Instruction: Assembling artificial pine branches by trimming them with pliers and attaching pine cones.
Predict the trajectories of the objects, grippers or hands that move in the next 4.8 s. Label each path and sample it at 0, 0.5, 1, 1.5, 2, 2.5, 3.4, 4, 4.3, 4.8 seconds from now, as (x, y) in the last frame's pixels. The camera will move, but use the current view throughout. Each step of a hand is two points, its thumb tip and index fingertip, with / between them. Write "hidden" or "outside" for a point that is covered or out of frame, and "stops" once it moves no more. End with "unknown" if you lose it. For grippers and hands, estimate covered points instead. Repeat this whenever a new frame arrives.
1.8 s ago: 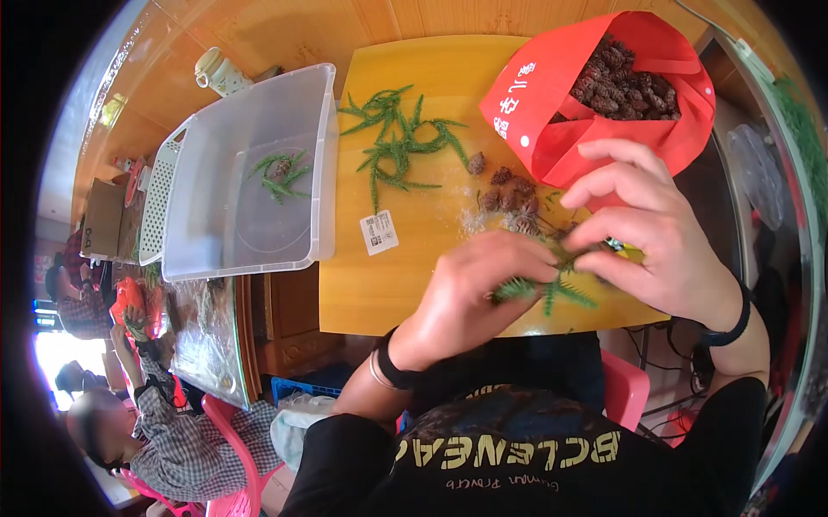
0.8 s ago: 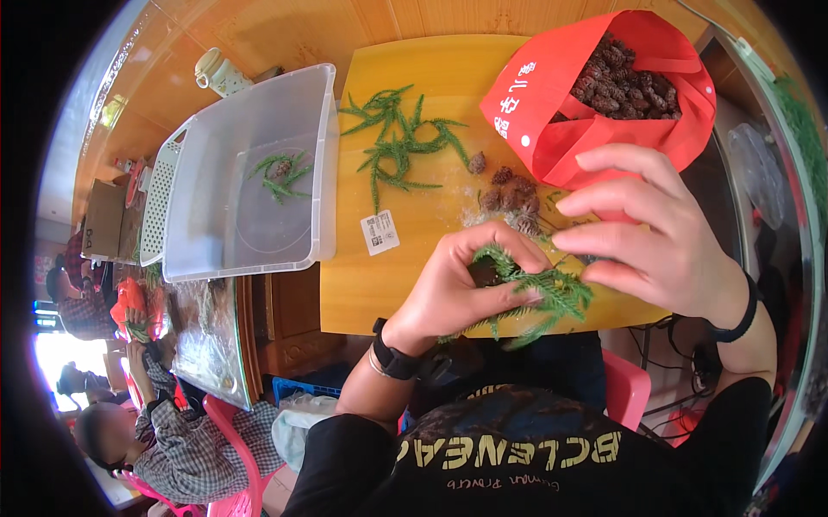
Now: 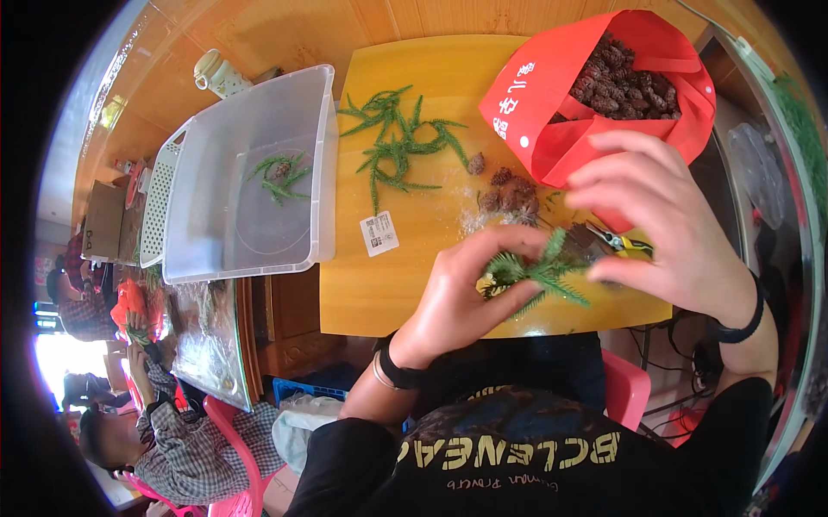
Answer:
green pine sprig with pine cone attached: (530, 273) (522, 280) (513, 288) (515, 307) (513, 319) (514, 316) (516, 315) (512, 299) (514, 313) (514, 312)
yellow and black pliers: (621, 243) (618, 243) (652, 256) (622, 265) (613, 272) (612, 277) (618, 280) (612, 274) stops
left hand: (530, 284)/(536, 247) (525, 281)/(526, 241) (515, 263)/(519, 242) (530, 276)/(531, 275) (527, 296)/(537, 287) (531, 298)/(521, 296) (541, 304)/(527, 302) (529, 278)/(520, 275) (533, 294)/(526, 292) (537, 294)/(524, 296)
right hand: (602, 246)/(606, 208) (640, 279)/(643, 257) (661, 278)/(668, 274) (627, 295)/(650, 279) (614, 298)/(649, 279) (612, 308)/(643, 286) (616, 308)/(647, 286) (614, 313)/(641, 295) (611, 310)/(638, 289) (607, 311)/(638, 287)

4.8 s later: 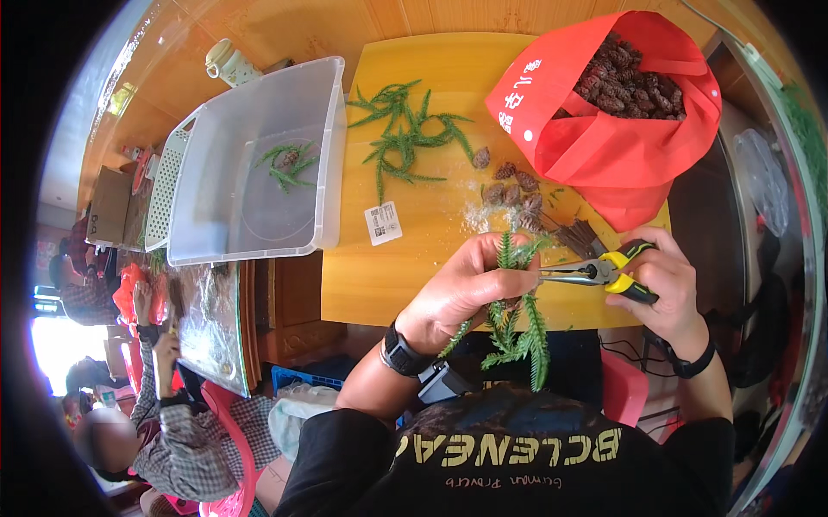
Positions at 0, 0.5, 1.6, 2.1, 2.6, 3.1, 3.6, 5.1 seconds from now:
green pine sprig with pine cone attached: (511, 300) (509, 280) (491, 265) (491, 267) (505, 268) (509, 275) (509, 273) (513, 287)
yellow and black pliers: (608, 271) (606, 262) (584, 264) (589, 268) (604, 263) (601, 265) (603, 266) (614, 308)
left hand: (534, 282)/(521, 284) (524, 251)/(516, 255) (504, 250)/(494, 253) (498, 244)/(490, 251) (507, 271)/(496, 237) (521, 285)/(507, 263) (513, 276)/(505, 255) (509, 309)/(501, 288)
right hand: (604, 306)/(636, 283) (603, 303)/(630, 286) (579, 312)/(612, 296) (579, 311)/(613, 300) (597, 314)/(625, 290) (602, 311)/(637, 294) (609, 309)/(638, 290) (638, 351)/(647, 316)

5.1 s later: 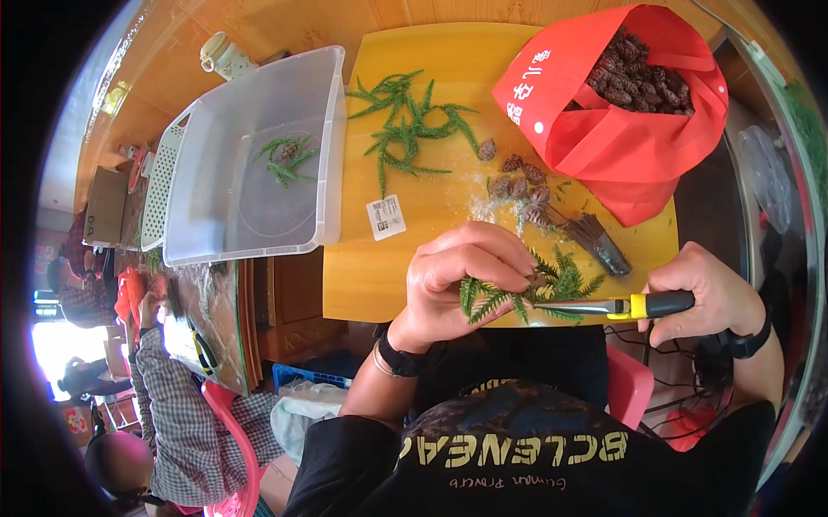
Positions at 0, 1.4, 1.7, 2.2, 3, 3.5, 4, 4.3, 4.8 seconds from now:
green pine sprig with pine cone attached: (528, 287) (510, 275) (511, 275) (507, 276) (509, 269) (500, 254) (504, 259) (511, 268) (514, 294)
yellow and black pliers: (626, 308) (610, 259) (603, 262) (602, 267) (601, 261) (608, 265) (608, 268) (616, 272) (628, 269)
left hand: (524, 310)/(515, 288) (505, 268)/(500, 253) (506, 270)/(500, 253) (509, 279)/(499, 262) (512, 264)/(497, 257) (509, 268)/(485, 258) (509, 269)/(502, 255) (518, 285)/(498, 271) (518, 303)/(508, 294)
right hand: (650, 351)/(658, 315) (622, 316)/(642, 280) (617, 311)/(642, 284) (617, 308)/(648, 290) (621, 295)/(650, 282) (628, 305)/(656, 286) (626, 299)/(655, 287) (634, 305)/(664, 284) (649, 287)/(674, 268)

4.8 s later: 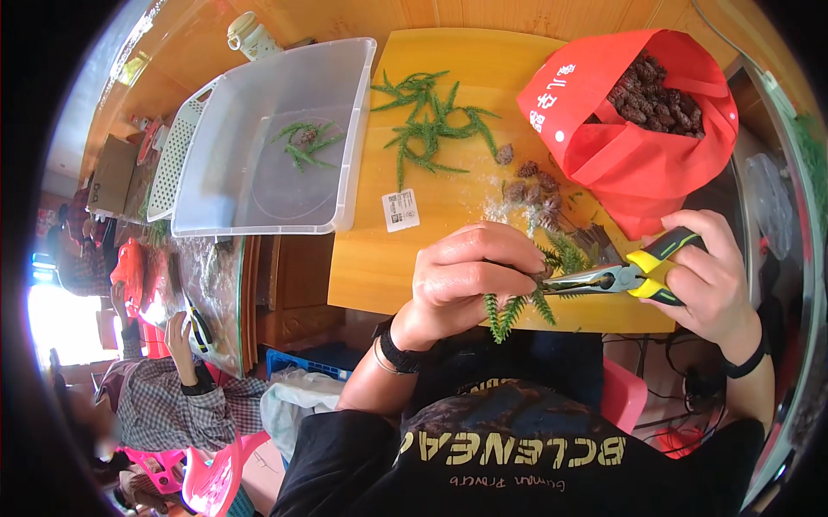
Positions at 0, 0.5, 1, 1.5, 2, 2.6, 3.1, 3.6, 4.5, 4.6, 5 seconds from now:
green pine sprig with pine cone attached: (530, 287) (535, 302) (537, 304) (536, 302) (542, 299) (542, 304) (543, 301) (546, 295) (533, 279) stops
yellow and black pliers: (635, 275) (635, 285) (635, 292) (636, 300) (643, 299) (638, 292) (639, 294) (642, 289) (641, 270) (639, 266) (621, 270)
left hand: (534, 296)/(525, 287) (532, 319)/(524, 302) (536, 315)/(530, 300) (539, 314)/(533, 300) (524, 333)/(537, 315) (537, 327)/(545, 309) (541, 312)/(544, 301) (539, 312)/(544, 300) (536, 275)/(532, 260) stops
right hand: (653, 294)/(679, 277) (651, 302)/(674, 278) (650, 317)/(673, 290) (641, 326)/(670, 302) (648, 319)/(676, 292) (651, 311)/(674, 285) (657, 310)/(679, 293) (647, 314)/(672, 286) (644, 315)/(665, 285) (641, 316)/(660, 281) (631, 317)/(651, 289)

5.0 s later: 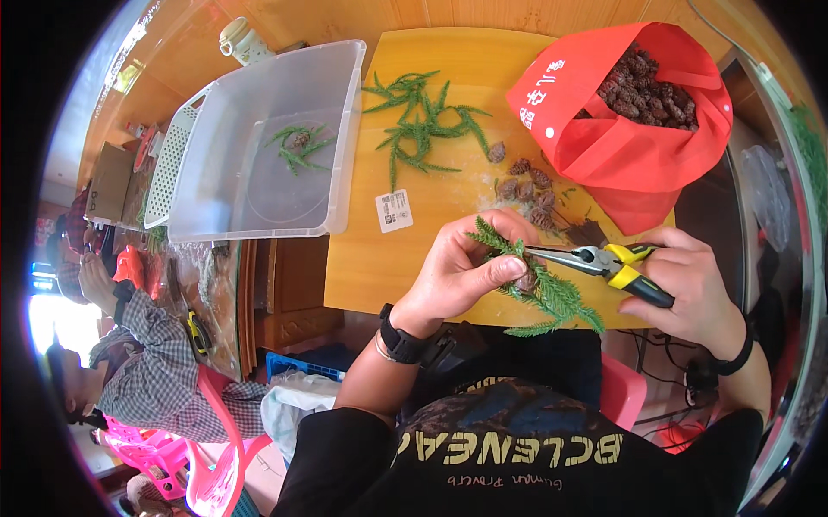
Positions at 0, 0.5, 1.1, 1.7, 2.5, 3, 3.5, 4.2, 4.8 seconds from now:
green pine sprig with pine cone attached: (527, 277) (524, 263) (300, 150) (299, 191) stops
yellow and black pliers: (612, 264) (642, 252) (657, 267) (647, 260) (656, 265) stops
green artificial pine sprig: (410, 142) (410, 142) (410, 142) (424, 157) (447, 180) (416, 141) stops
small brown pine cone: (507, 189) (507, 189) (507, 189) (507, 189) (507, 189) (507, 203) (550, 125) (515, 84) (521, 78)
thin brown wire: hidden hidden hidden hidden hidden (568, 216) (650, 131) (566, 82) (552, 86)
left hand: (521, 267)/(521, 251) (520, 281)/(512, 234) (284, 153)/(273, 128) (425, 186)/(407, 135) (469, 220)/(465, 185) (505, 214)/(516, 194) (559, 144)/(565, 113) (528, 112)/(504, 64) (536, 95)/(501, 63)
right hand: (624, 312)/(644, 282) (649, 306)/(644, 287) (661, 295)/(672, 293) (647, 296)/(660, 288) (570, 227)/(567, 221) (571, 213)/(575, 205) (699, 132)/(706, 113) (573, 82)/(583, 77) (554, 94)/(569, 87)

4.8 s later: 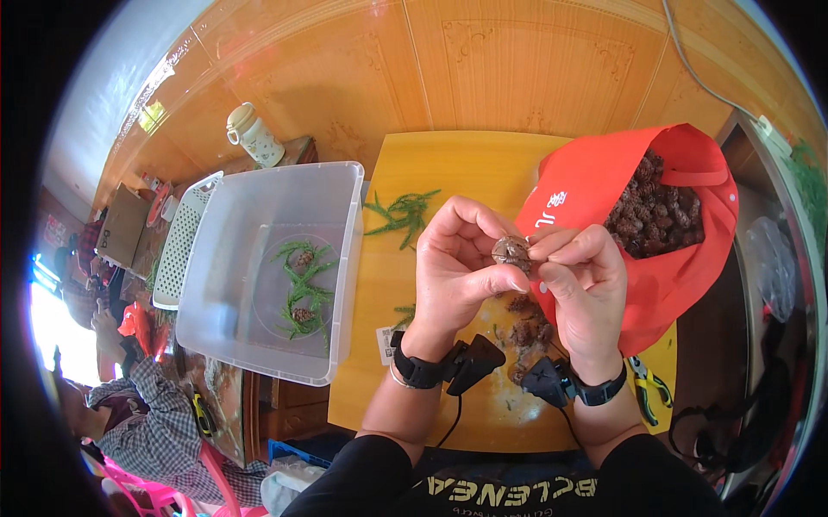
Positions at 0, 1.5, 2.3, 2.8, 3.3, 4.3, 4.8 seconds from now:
small brown pine cone: (511, 255) (520, 243) (526, 247) (522, 284) (528, 306) (542, 287) (542, 290)
thin brown wire: (543, 261) (541, 257) (532, 236) (517, 269) (541, 276) (564, 291) (561, 301)
left hand: (523, 282)/(492, 232) (483, 234)/(512, 219) (490, 220)/(513, 223) (503, 258)/(521, 271) (529, 286)/(541, 297) (534, 281)/(544, 266) (537, 286)/(539, 278)
right hand: (544, 271)/(560, 260) (540, 264)/(553, 260) (542, 260)/(556, 252) (545, 290)/(546, 244) (548, 348)/(530, 274) (575, 276)/(558, 259) (567, 262)/(571, 264)

